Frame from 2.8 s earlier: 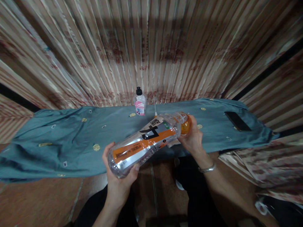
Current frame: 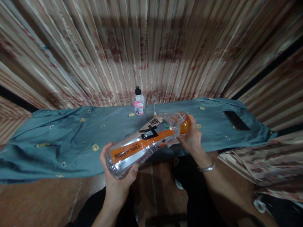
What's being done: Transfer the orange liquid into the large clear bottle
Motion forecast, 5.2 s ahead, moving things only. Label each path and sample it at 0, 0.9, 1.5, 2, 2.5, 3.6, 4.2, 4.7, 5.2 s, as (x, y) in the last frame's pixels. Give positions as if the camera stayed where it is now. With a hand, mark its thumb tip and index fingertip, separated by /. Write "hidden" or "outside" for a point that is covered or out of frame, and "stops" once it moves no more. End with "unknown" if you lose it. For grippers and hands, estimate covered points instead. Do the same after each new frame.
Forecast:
large clear bottle with orange and silver label: (143, 144) (143, 144) (143, 144) (143, 143) (143, 143) (143, 143) (144, 142) (147, 139) (147, 135)
left hand: (138, 160)/(111, 145) (139, 159)/(111, 145) (139, 159)/(111, 145) (138, 160)/(112, 144) (138, 159)/(111, 144) (139, 160)/(111, 144) (138, 159)/(114, 143) (135, 156)/(119, 142) (137, 152)/(120, 139)

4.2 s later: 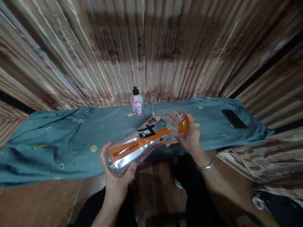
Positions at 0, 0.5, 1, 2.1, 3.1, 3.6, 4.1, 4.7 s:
large clear bottle with orange and silver label: (142, 143) (145, 139) (145, 135) (148, 134) (149, 132) (150, 129) stops
small bottle of orange liquid: (182, 124) (182, 123) (180, 120) (179, 119) (183, 119) (184, 119) (185, 118) (187, 119)
left hand: (136, 159)/(111, 144) (133, 157)/(117, 142) (135, 152)/(118, 140) (142, 154)/(121, 140) (140, 149)/(119, 133) (141, 144)/(124, 131) (141, 141)/(122, 127) (143, 144)/(122, 127)
right hand: (171, 128)/(183, 114) (170, 128)/(182, 114) (170, 124)/(180, 110) (169, 126)/(175, 105) (172, 125)/(180, 107) (173, 125)/(181, 107) (174, 124)/(182, 107) (175, 125)/(184, 107)

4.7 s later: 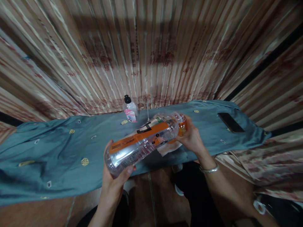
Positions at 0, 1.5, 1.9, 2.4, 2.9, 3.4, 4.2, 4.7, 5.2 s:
left hand: (133, 163)/(113, 141) (130, 162)/(109, 140) (130, 162)/(106, 139) (129, 162)/(106, 140) (132, 162)/(113, 142) (132, 162)/(114, 142) (134, 158)/(120, 144) (133, 158)/(117, 142) (135, 157)/(115, 142)

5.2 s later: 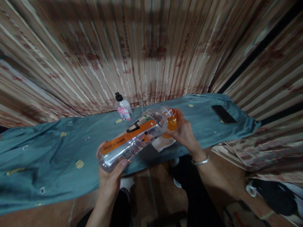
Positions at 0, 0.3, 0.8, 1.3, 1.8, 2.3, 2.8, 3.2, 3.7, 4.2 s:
large clear bottle with orange and silver label: (134, 138) (133, 138) (129, 140) (128, 140) stops
left hand: (127, 156)/(107, 142) (125, 156)/(106, 141) (122, 159)/(102, 142) (121, 159)/(100, 141) (120, 159)/(100, 142) (120, 159)/(100, 142) (120, 159)/(100, 142) (120, 161)/(98, 142) stops

